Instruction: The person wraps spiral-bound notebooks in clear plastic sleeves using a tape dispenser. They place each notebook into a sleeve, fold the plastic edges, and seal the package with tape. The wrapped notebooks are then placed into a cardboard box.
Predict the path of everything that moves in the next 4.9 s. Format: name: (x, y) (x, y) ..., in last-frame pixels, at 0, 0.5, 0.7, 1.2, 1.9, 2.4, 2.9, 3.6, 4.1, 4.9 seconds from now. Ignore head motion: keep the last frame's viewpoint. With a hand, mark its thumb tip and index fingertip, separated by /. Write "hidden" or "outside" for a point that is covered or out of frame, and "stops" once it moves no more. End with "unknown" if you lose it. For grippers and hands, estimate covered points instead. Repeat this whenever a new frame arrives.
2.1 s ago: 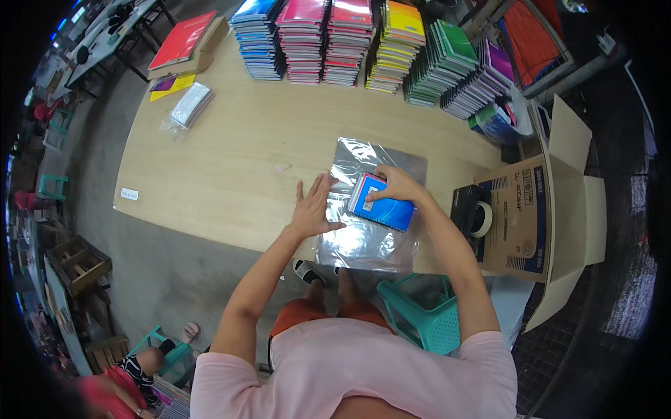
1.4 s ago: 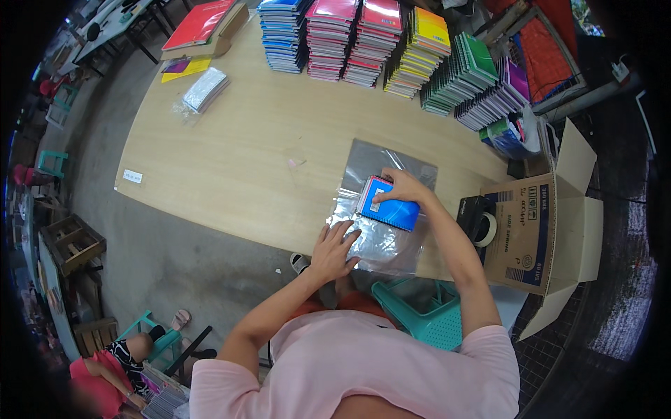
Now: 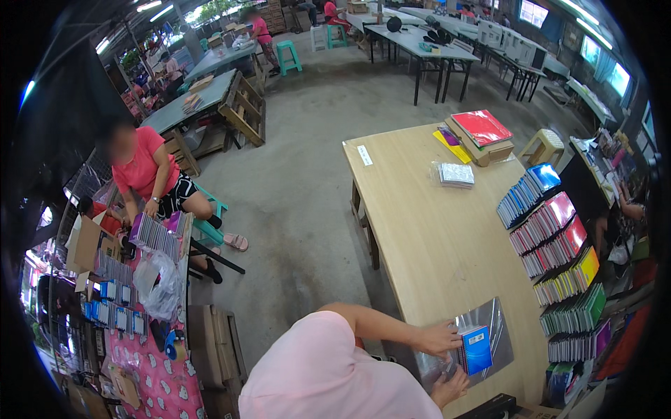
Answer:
left hand: (445, 358)/(456, 347) (432, 358)/(462, 356) (445, 345)/(454, 343) (473, 352)/(489, 337) (443, 378)/(473, 362) (441, 382)/(471, 365) (438, 385)/(467, 369) (443, 376)/(468, 365) (445, 379)/(474, 360) (447, 374)/(475, 362)
right hand: (444, 370)/(456, 371) (474, 384)/(477, 381) (474, 387)/(477, 385) (488, 382)/(487, 384) (506, 354)/(506, 351) (485, 337)/(477, 348) (497, 342)/(503, 343) (497, 346)/(512, 343) (501, 340)/(504, 337) (499, 343)/(502, 335)

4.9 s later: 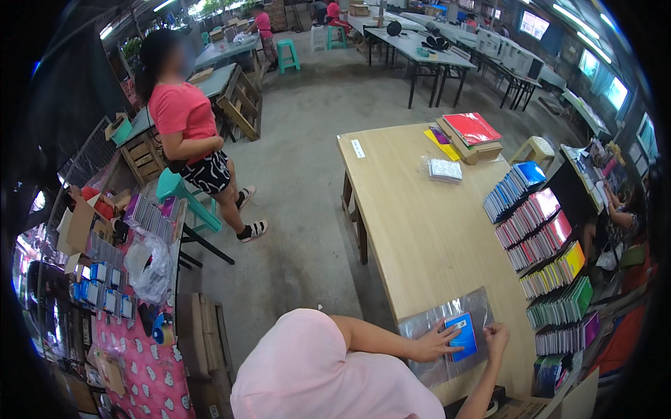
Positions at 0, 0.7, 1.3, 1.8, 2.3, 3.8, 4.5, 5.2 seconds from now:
left hand: (434, 361)/(462, 349) (441, 355)/(462, 349) (445, 354)/(461, 344) (444, 357)/(459, 342) (429, 305)/(432, 303) (443, 318)/(464, 315) (442, 333)/(458, 329) (442, 332)/(457, 328)
right hand: (485, 332)/(488, 324) (474, 337)/(476, 332) (467, 338)/(469, 334) (465, 339)/(466, 338) (453, 341)/(470, 332) (445, 343)/(458, 334) (474, 360)/(481, 369) outside

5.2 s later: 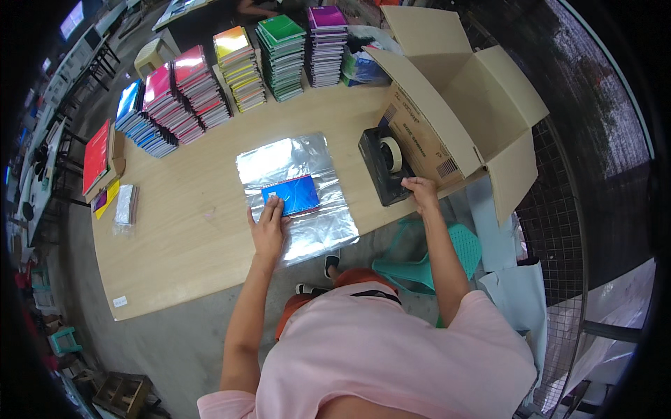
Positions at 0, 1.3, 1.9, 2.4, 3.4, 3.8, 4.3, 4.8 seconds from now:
left hand: (286, 218)/(281, 201) (298, 234)/(291, 227) (312, 220)/(264, 202) (313, 222)/(268, 201) (271, 235)/(295, 207) (282, 191)/(265, 162) (297, 218)/(277, 196) (300, 201)/(284, 191)
right hand: (404, 179)/(405, 185) (291, 202)/(284, 167) (303, 214)/(296, 175) (301, 217)/(302, 182) (299, 199)/(285, 186) (296, 205)/(286, 154) (296, 202)/(286, 152) (299, 183)/(290, 151)

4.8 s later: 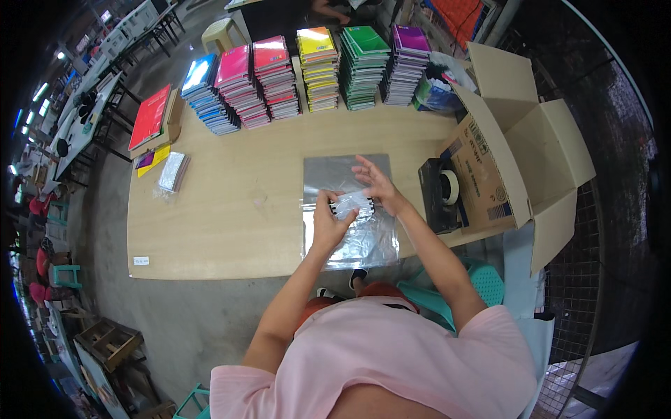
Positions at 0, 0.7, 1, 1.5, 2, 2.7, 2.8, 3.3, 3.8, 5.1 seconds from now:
left hand: (357, 211)/(344, 197) (349, 215)/(346, 210) (345, 214)/(344, 210) (352, 213)/(349, 212) (357, 219)/(359, 173) (318, 211)/(340, 189) (321, 218)/(329, 185) (354, 222)/(325, 193) (347, 231)/(354, 209) (344, 241)/(369, 214)
right hand: (360, 194)/(357, 160) (445, 210)/(449, 206) (454, 219)/(454, 222) (365, 212)/(391, 188) (356, 232)/(366, 226) (382, 211)/(375, 178) (388, 205)/(399, 166) (362, 227)/(372, 180) (389, 219)/(372, 208) (367, 196)/(359, 191)

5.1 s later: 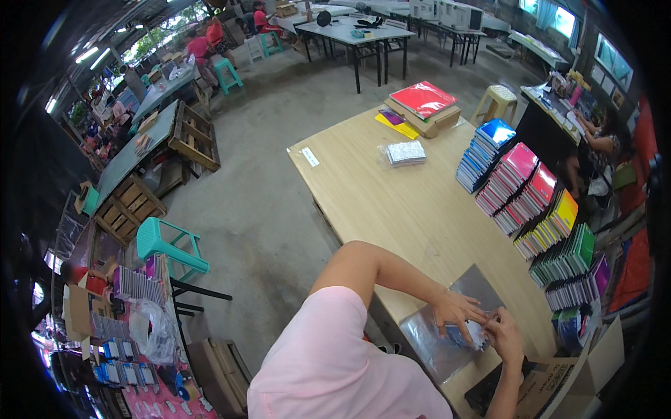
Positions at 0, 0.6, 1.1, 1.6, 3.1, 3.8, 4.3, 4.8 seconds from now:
left hand: (438, 338)/(471, 345) (437, 344)/(470, 347) (461, 344)/(477, 329) (457, 342)/(468, 329) (433, 339)/(467, 342) (462, 341)/(471, 329) (470, 332)/(471, 314) (467, 331)/(477, 316)
right hand: (485, 335)/(487, 328) (470, 329)/(498, 312) (469, 330)/(510, 309) (469, 330)/(505, 308) (479, 335)/(479, 324) (472, 329)/(504, 306) (509, 323)/(511, 317) (477, 328)/(478, 325)

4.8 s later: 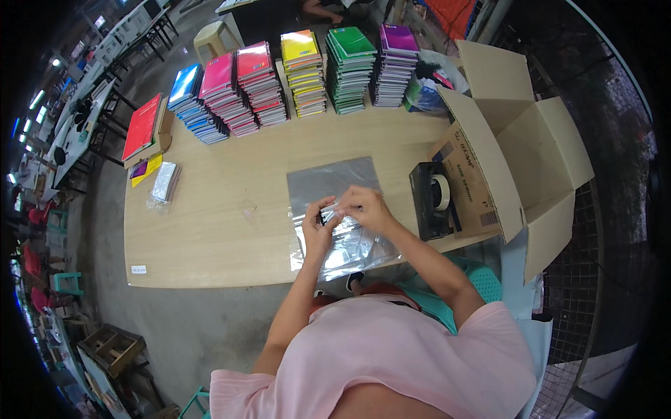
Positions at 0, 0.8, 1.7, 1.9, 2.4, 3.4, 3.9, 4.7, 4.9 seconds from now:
stack of small spiral notebooks with blue and purple covers: (340, 216) (347, 215) (348, 215) (346, 215) (354, 227) (541, 156) (516, 166) (494, 169) (492, 164)
clear plastic wrapping sheet: (340, 216) (347, 215) (348, 215) (346, 215) (354, 227) (542, 157) (517, 167) (494, 169) (492, 164)
left hand: (342, 218)/(332, 200) (338, 218)/(340, 210) (345, 220)/(345, 217) (342, 222)/(324, 197) (357, 265)/(362, 247) (486, 186)/(493, 125) (462, 189)/(481, 189) (454, 186)/(470, 183) (452, 187)/(470, 183)
right hand: (341, 210)/(338, 207) (443, 217)/(442, 223) (351, 219)/(354, 231) (351, 225)/(356, 237) (370, 235)/(364, 222) (546, 156)/(547, 142) (521, 167)/(522, 157) (489, 191)/(486, 159) (485, 194)/(486, 154)

